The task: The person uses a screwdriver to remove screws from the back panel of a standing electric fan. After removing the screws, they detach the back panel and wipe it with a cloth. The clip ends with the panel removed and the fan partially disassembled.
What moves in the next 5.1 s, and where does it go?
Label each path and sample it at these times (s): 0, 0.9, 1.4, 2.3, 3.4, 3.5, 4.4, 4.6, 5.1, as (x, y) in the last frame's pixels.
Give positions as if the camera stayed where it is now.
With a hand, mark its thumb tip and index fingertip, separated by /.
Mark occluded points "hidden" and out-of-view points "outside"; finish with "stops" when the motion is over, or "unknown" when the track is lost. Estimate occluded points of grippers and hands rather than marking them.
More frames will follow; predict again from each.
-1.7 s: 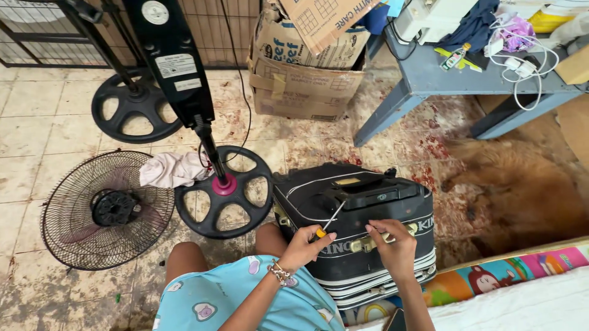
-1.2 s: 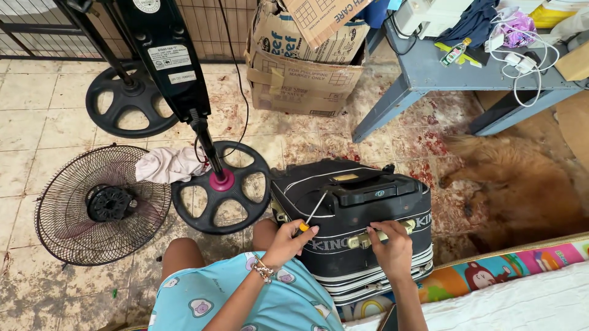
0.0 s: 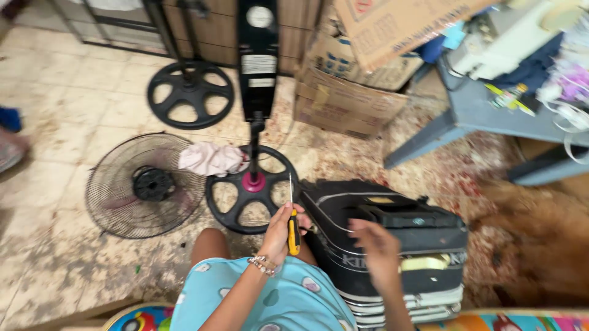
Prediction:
yellow and black screwdriver: (293, 225) (268, 158) (267, 156) (266, 156) (269, 147) (269, 146) (266, 151) (264, 151) (270, 159)
left hand: (287, 202)/(300, 211) (274, 150)/(277, 149) (273, 148)/(277, 146) (272, 147)/(276, 147) (265, 147)/(272, 158) (265, 148)/(272, 157) (263, 157)/(273, 155) (260, 156)/(272, 155) (268, 152)/(271, 162)
right hand: (360, 230)/(354, 222) (275, 175)/(269, 176) (275, 171)/(267, 174) (274, 168)/(267, 173) (274, 147)/(269, 155) (274, 145)/(268, 154) (266, 155)/(265, 161) (263, 157)/(266, 162) (279, 164)/(268, 162)

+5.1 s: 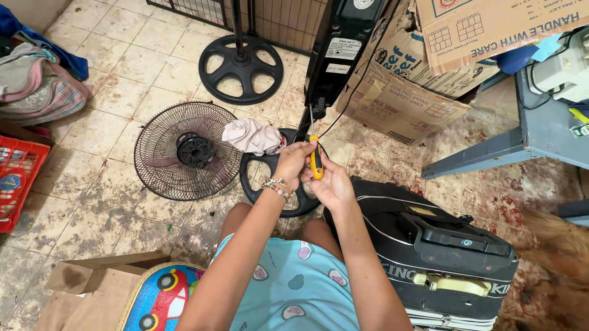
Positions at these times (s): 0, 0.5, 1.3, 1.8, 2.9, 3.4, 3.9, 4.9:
right hand: (323, 154)/(312, 150) (314, 155)/(322, 147) (323, 158)/(316, 163) (315, 167)/(329, 151) (316, 172)/(321, 154) (322, 167)/(312, 169) (310, 175)/(322, 161) (315, 176)/(323, 163)

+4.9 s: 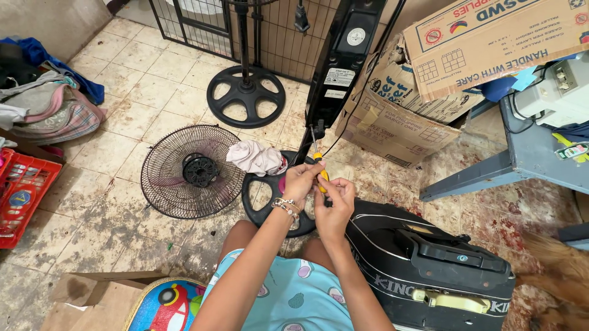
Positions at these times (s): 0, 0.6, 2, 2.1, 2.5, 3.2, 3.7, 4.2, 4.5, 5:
yellow and black screwdriver: (319, 163) (320, 164) (312, 165) (314, 164) (314, 164) (312, 170) (316, 169) (316, 172) (323, 202) (414, 285)
left hand: (322, 163)/(320, 172) (319, 161)/(321, 174) (312, 165)/(319, 168) (315, 165)/(319, 170) (317, 167)/(313, 168) (307, 136)/(311, 141) (308, 130)/(306, 135) (305, 131)/(304, 136) (320, 155)/(320, 159) (400, 226)/(395, 227)
right hand: (316, 189)/(323, 177) (317, 188)/(326, 177) (318, 185)/(313, 185) (315, 187)/(315, 184) (317, 187)/(319, 182) (312, 189)/(317, 183) (313, 190)/(323, 183) (312, 195)/(324, 184) (322, 218)/(321, 210) (403, 294)/(402, 293)

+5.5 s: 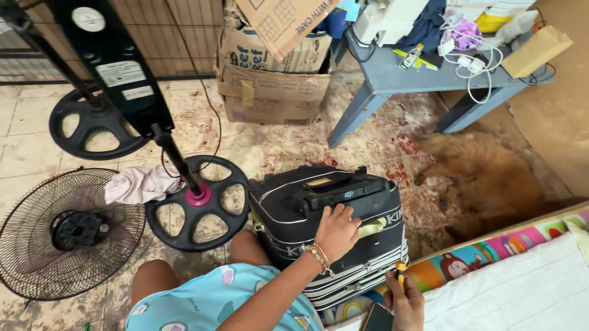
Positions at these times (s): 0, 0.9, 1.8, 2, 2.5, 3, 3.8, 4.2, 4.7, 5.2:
yellow and black screwdriver: (400, 270) (381, 250) (356, 218) (358, 218) (343, 227) hidden hidden hidden hidden hidden
pale pink cloth: (140, 185) (140, 185) (140, 185) (140, 185) (140, 185) (140, 185) (142, 159) (153, 173) (145, 152) (67, 139)
left hand: (355, 232)/(354, 228) (352, 227)/(353, 219) (320, 238)/(323, 229) (303, 228)/(304, 220) (220, 211)/(217, 202) (143, 163)/(133, 158) (154, 169)/(151, 165) (164, 178)/(159, 174) (140, 154)/(141, 148) (67, 80)/(79, 69)
right hand: (389, 275)/(389, 276) (376, 257)/(377, 253) (366, 221)/(361, 205) (370, 224)/(364, 207) (334, 212)/(331, 194) (146, 100)/(188, 61) (171, 70)/(208, 56) (163, 71)/(200, 54) (134, 76)/(187, 46) (112, 81)/(139, 26)

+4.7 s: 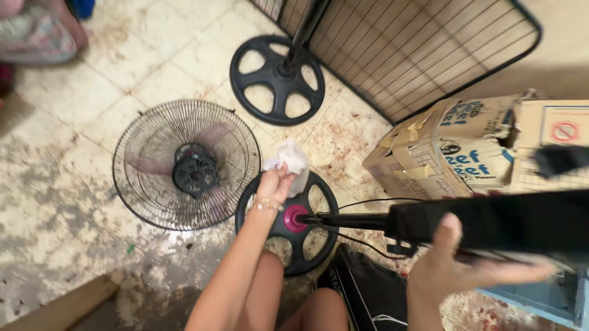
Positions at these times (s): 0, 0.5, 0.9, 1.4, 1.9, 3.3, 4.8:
black fan back panel: (497, 257) (497, 257) (497, 257) (497, 257) (497, 257) (507, 177) (489, 211)
pale pink cloth: (290, 165) (371, 304) outside outside (368, 328) (377, 308) (346, 305)
left hand: (284, 165)/(288, 157) (441, 235)/(451, 216) outside (469, 286)/(437, 209) (422, 254)/(401, 229) (440, 259)/(433, 202) (405, 257)/(399, 203)
right hand: (449, 220)/(550, 255) (457, 246)/(574, 234) (521, 285)/(523, 229) (447, 272)/(451, 233) (491, 209)/(588, 223) (477, 222)/(525, 223) (417, 231)/(470, 250)

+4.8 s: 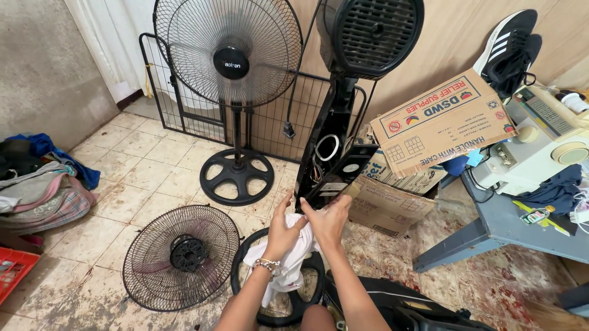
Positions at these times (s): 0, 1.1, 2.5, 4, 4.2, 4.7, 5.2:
black fan back panel: (341, 177) (374, 293) (339, 295) (365, 306) (356, 301) (318, 267) (292, 250)
pale pink cloth: (285, 259) (303, 314) (294, 310) (290, 309) (294, 312) (296, 316) (298, 302)
left hand: (306, 218)/(290, 192) (300, 261)/(309, 269) (296, 277)/(299, 260) (285, 266)/(290, 264) (288, 269)/(291, 262) (293, 286)/(286, 249) (249, 263)/(257, 239)
right hand: (303, 200)/(335, 198) (312, 276)/(338, 259) (324, 297)/(331, 271) (348, 310)/(352, 290) (340, 311)/(351, 280) (302, 296)/(304, 258) (310, 293)/(322, 271)

